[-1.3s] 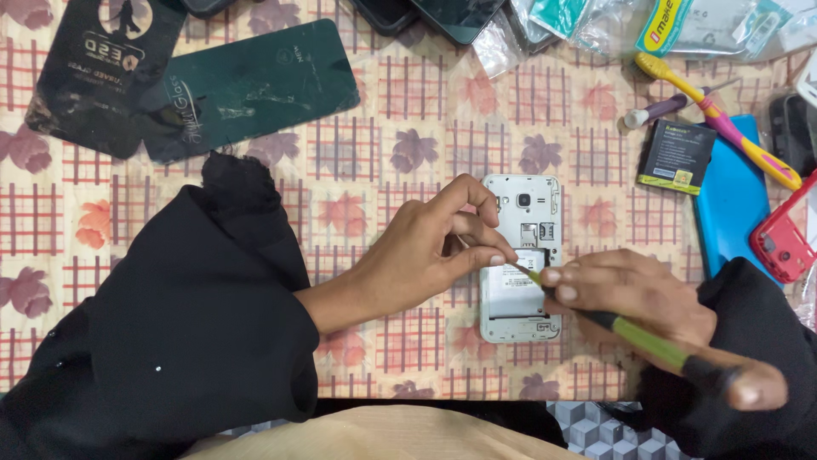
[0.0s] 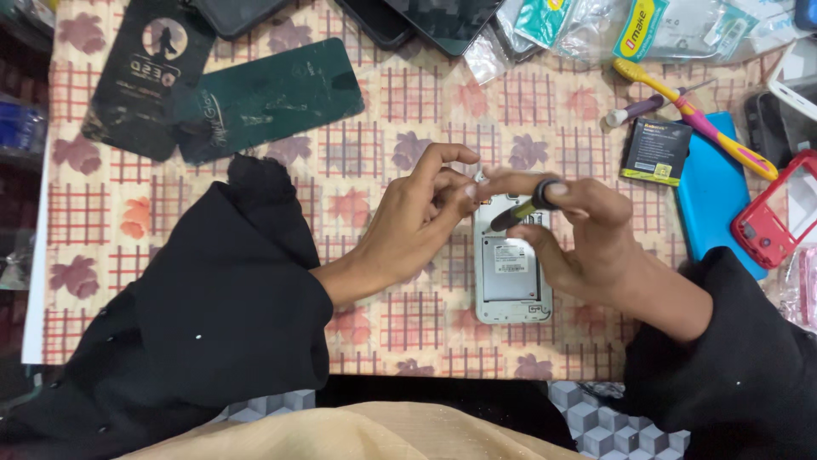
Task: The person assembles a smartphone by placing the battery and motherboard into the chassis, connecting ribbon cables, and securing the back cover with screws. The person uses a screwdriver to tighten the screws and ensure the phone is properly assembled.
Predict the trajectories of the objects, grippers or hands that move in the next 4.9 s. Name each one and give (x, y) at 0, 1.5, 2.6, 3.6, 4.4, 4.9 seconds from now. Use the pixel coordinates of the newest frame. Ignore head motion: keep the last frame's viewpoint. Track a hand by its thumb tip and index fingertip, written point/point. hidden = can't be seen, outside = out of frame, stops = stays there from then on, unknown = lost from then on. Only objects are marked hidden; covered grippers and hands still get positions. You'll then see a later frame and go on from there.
green and black screwdriver: (523, 210) (526, 225) (511, 253) (520, 250) (541, 233) (629, 229)
left hand: (471, 189)/(472, 160) (457, 188)/(459, 160) (453, 114)/(420, 26) (444, 103)/(417, 18) (492, 303)/(489, 176) (501, 267)/(503, 179)
right hand: (508, 232)/(548, 197) (540, 236)/(563, 224) (486, 270)/(531, 256) (491, 257)/(548, 245) (514, 250)/(571, 223) (556, 236)/(702, 222)

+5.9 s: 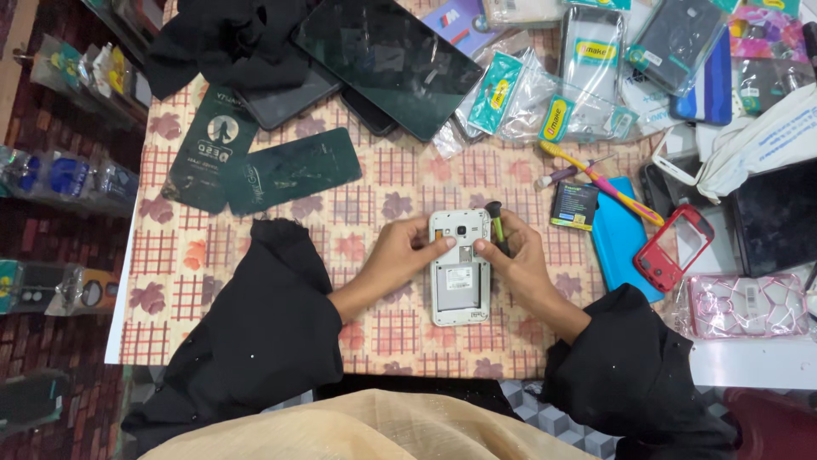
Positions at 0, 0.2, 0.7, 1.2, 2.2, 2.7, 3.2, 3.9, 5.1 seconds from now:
white smartphone with open back: (460, 267) (461, 266) (475, 222) (464, 196) (388, 147) (450, 187) (447, 202) (449, 236) (455, 246)
green and black screwdriver: (499, 234) (499, 230) (531, 213) (511, 234) (577, 207) (491, 238) (503, 243) (496, 226) (620, 396)
left hand: (452, 242)/(453, 225) (452, 241)/(453, 234) (454, 254)/(457, 246) (457, 259)/(454, 228) (415, 199)/(406, 177) (449, 243)/(448, 222) (440, 249)/(444, 227) (440, 231)/(446, 232) (448, 237)/(447, 207)
right hand: (476, 242)/(479, 210) (476, 241)/(473, 223) (501, 214)/(503, 199) (479, 250)/(484, 230) (562, 210)/(562, 168) (465, 246)/(464, 232) (470, 260)/(469, 258) (467, 232)/(467, 228) (709, 432)/(657, 424)

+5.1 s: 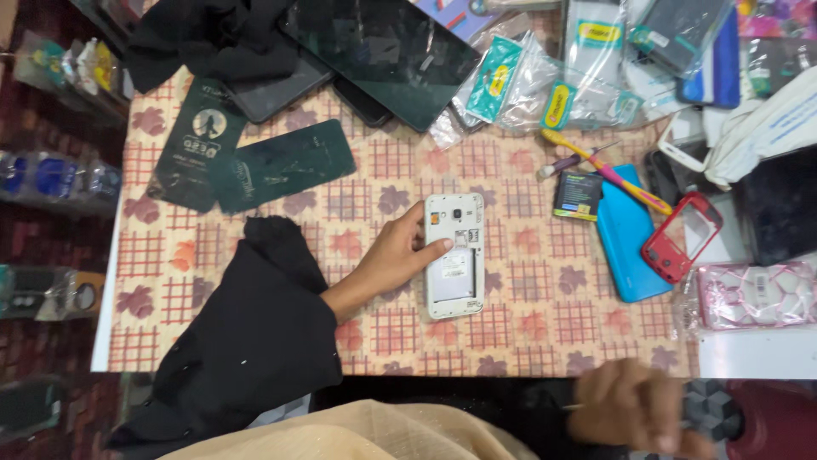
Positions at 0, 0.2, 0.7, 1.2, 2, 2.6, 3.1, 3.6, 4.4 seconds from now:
green and black screwdriver: (625, 409) (570, 374) (533, 350) (585, 303) (526, 227) (518, 231) (506, 224) stops
left hand: (447, 242)/(445, 211) (444, 242)/(443, 209) (447, 261)/(431, 197) (448, 267)/(436, 204) (447, 232)/(444, 205) stops
right hand: (718, 447)/(664, 438) (552, 401)/(581, 346) (512, 355)/(553, 355) (594, 333)/(556, 283) (511, 231)/(556, 214) (498, 237)/(543, 219) stops

